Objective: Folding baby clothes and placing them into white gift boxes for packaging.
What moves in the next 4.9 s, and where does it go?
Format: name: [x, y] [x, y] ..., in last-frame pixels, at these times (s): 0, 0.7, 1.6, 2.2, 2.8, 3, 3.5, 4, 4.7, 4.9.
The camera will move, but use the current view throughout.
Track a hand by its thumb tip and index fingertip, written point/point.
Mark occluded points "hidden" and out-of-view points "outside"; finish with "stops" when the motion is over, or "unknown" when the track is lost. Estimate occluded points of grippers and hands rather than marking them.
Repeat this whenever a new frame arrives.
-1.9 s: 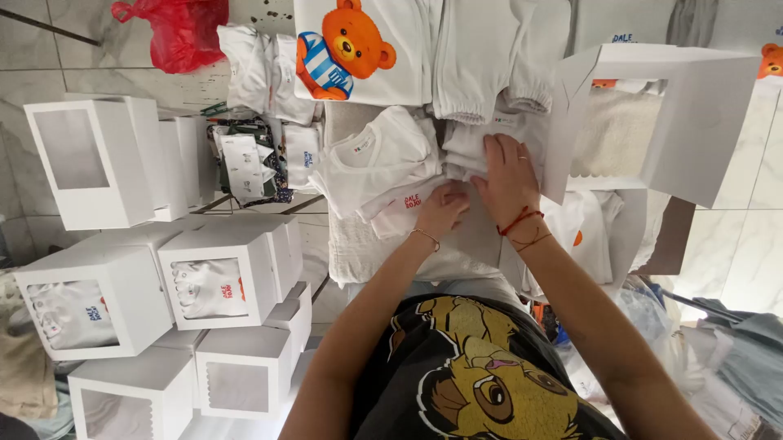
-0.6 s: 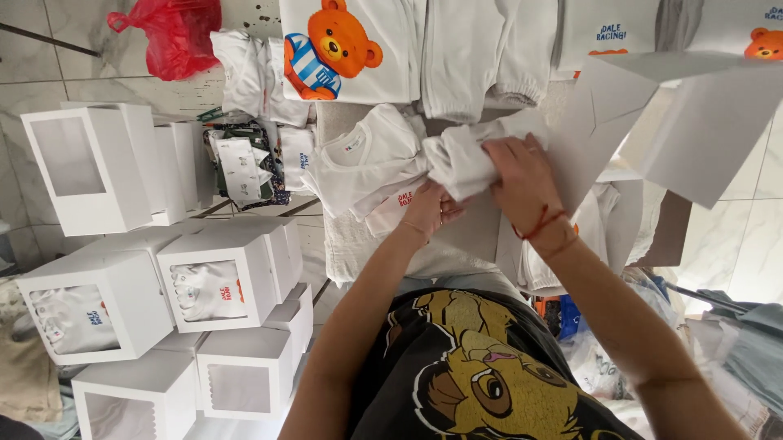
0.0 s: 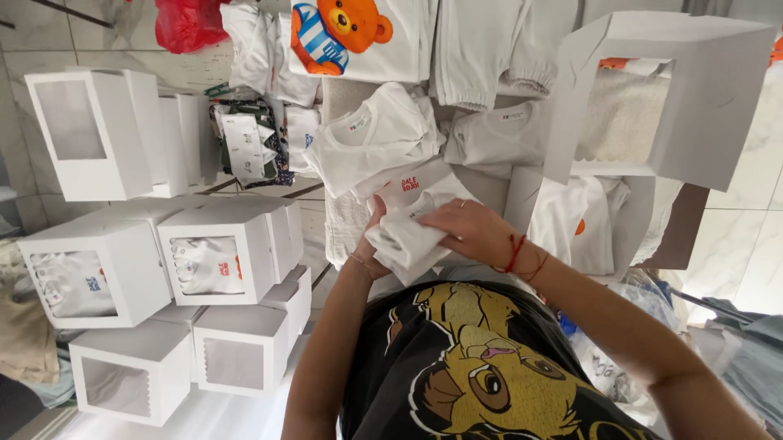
plain white folded baby shirt: [414, 237] [393, 256] [455, 229] [571, 216] [598, 212] [601, 221] stops
white wrap baby shirt bundle: [431, 218] [463, 160] [485, 132] stops
folded white hats with red lettering: [407, 187] [407, 187] [407, 187] [407, 187] [407, 187] [407, 187] [406, 190] [432, 201] [423, 230] [387, 106]
stack of white hats with blue lettering: [302, 137] [302, 137] [302, 137] [302, 137] [302, 137] [302, 137] [302, 137] [300, 130] [300, 118] [282, 120]
left hand: [388, 208]/[425, 221] [356, 269]/[389, 222] [474, 273]/[454, 217] [542, 275]/[565, 196] [564, 256]/[579, 222] [472, 223]/[474, 219] [353, 224]/[356, 219] [314, 166]/[300, 137] [301, 144]/[293, 116] [292, 141]/[287, 139]
right hand: [431, 240]/[415, 214] [492, 183]/[492, 168] [586, 279]/[555, 249] [620, 247]/[651, 206] [577, 264]/[611, 208] [575, 266]/[570, 241] [427, 211]/[423, 185] [410, 198]/[435, 146] [415, 237]/[411, 212] [368, 123]/[364, 87]

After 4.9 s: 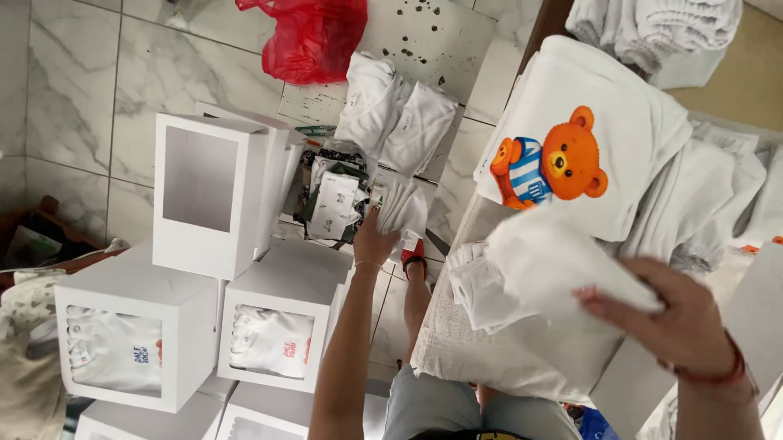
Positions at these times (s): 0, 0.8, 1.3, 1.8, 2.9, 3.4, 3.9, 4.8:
folded white hats with red lettering: [569, 263] [690, 212] stops
stack of white hats with blue lettering: [401, 208] [478, 316] [554, 408] [539, 370] [572, 380] stops
single white hat with blue lettering: hidden hidden hidden [537, 378] [729, 439] outside outside outside
left hand: [401, 228]/[390, 220] [472, 364]/[445, 313] outside/[568, 426] [513, 361]/[514, 358] outside/[769, 434] outside outside outside
right hand: [592, 312]/[596, 271] [703, 331]/[749, 300] [552, 395]/[532, 344] [557, 379]/[567, 364] outside outside outside outside

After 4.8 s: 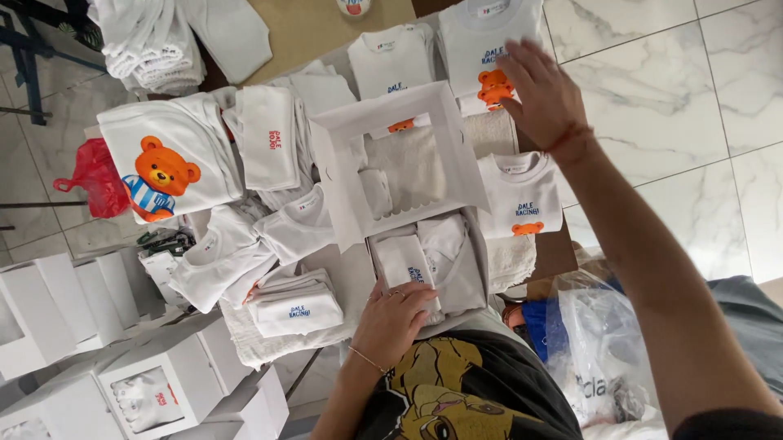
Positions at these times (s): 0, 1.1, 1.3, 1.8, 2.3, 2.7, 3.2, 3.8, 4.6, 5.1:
Dale Racing bear bodysuit: [492, 55] [416, 289] [425, 287] [408, 302] [408, 302] [408, 302] [410, 298] [410, 293] [413, 285] [417, 295]
white window gift box: [416, 220] [416, 220] [416, 220] [420, 215] [434, 220] [447, 271] [434, 270] [436, 265] [436, 259] [441, 265]
left hand: [422, 313]/[433, 295] [420, 270]/[406, 225] [395, 259]/[416, 244] [367, 246]/[321, 188] [356, 289]/[336, 213] [353, 303]/[374, 267] [373, 310]/[368, 297] [397, 322]/[376, 293] [376, 284]/[355, 258] [384, 297]/[364, 273]
right hand: [507, 97]/[500, 58] [426, 320]/[414, 306] [418, 321]/[409, 299] [489, 224]/[465, 166] [518, 235]/[526, 226] [509, 308]/[487, 224] [475, 323]/[477, 305] [465, 333]/[454, 314] [463, 231]/[467, 212] [462, 241]/[452, 241]

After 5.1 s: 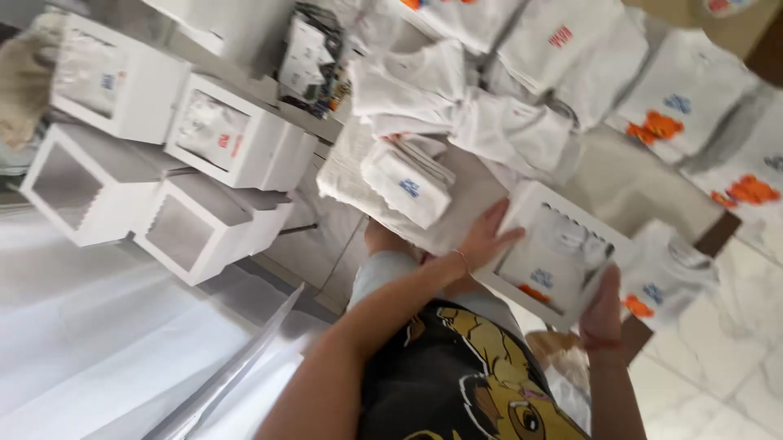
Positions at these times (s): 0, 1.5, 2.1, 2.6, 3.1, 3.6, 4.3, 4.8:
Dale Racing bear bodysuit: [553, 259] [161, 112] [180, 114] stops
white window gift box: [553, 257] [173, 117] [167, 115] [211, 123] stops
white window gift box: [88, 186] [88, 186] [88, 186] [80, 189] [168, 157] [359, 123] [524, 256] [566, 256]
left hand: [522, 235]/[507, 203] [116, 143]/[131, 152] [108, 220]/[107, 223] [49, 237]/[63, 246] [95, 207]/[73, 201] [296, 233]/[239, 212] [510, 299]/[555, 255] [559, 303]/[581, 214]
right hand: [618, 256]/[589, 248] [185, 70]/[199, 76] [141, 66]/[155, 60] [35, 184]/[71, 162] [86, 227]/[64, 196] [456, 194]/[505, 116] [574, 245]/[576, 225] [620, 268]/[641, 246]

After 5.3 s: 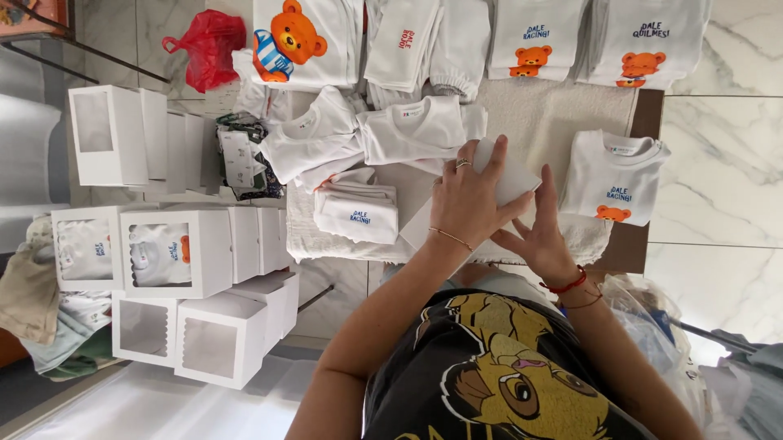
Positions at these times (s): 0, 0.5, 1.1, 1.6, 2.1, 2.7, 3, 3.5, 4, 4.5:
white window gift box: [477, 202] [498, 204] [524, 174] [482, 201] [479, 171] [505, 169] stops
folded white blanket with orange bear: [306, 43] [306, 43] [306, 43] [306, 43] [306, 43] [286, 28] [292, 129] [503, 258] [492, 234] [491, 226]
left hand: [530, 198]/[503, 138] [530, 154]/[512, 90] [640, 152]/[695, 50] unknown
right hand: [490, 233]/[548, 170] [553, 258]/[575, 206] [592, 123]/[570, 124] [533, 163]/[518, 179] [533, 168]/[540, 174] [568, 190]/[608, 159] [504, 254]/[528, 168] [548, 268]/[545, 241] [517, 239]/[529, 220] [524, 234]/[537, 209]

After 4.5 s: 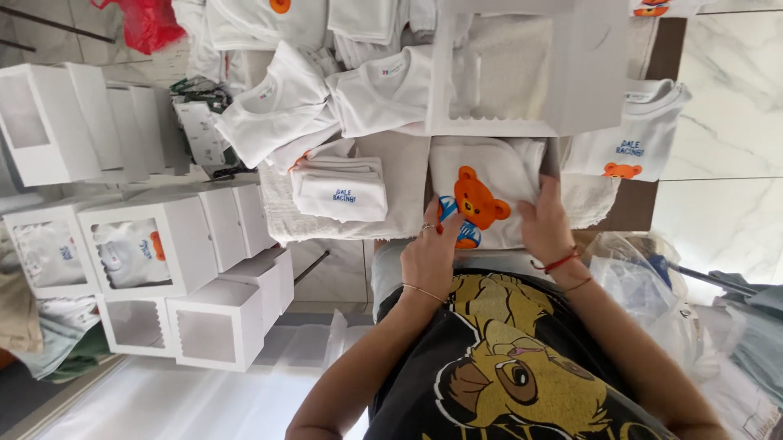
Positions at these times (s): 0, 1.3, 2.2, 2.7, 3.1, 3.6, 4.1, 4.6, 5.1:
folded white blanket with orange bear: [487, 196] [484, 195] [469, 194] stops
white footed baby pants: outside outside outside outside [445, 25] [448, 145] [527, 240] [519, 225] [500, 225]
left hand: [445, 246]/[461, 214] [521, 233]/[542, 186] [315, 149]/[316, 141] [322, 74]/[324, 59] [343, 137]/[340, 123] [449, 173]/[439, 145] [537, 253]/[513, 196] [468, 215]/[466, 218] [448, 228]/[454, 222]
right hand: [524, 204]/[538, 175] [583, 189]/[565, 186] [342, 150]/[329, 148] outside unknown

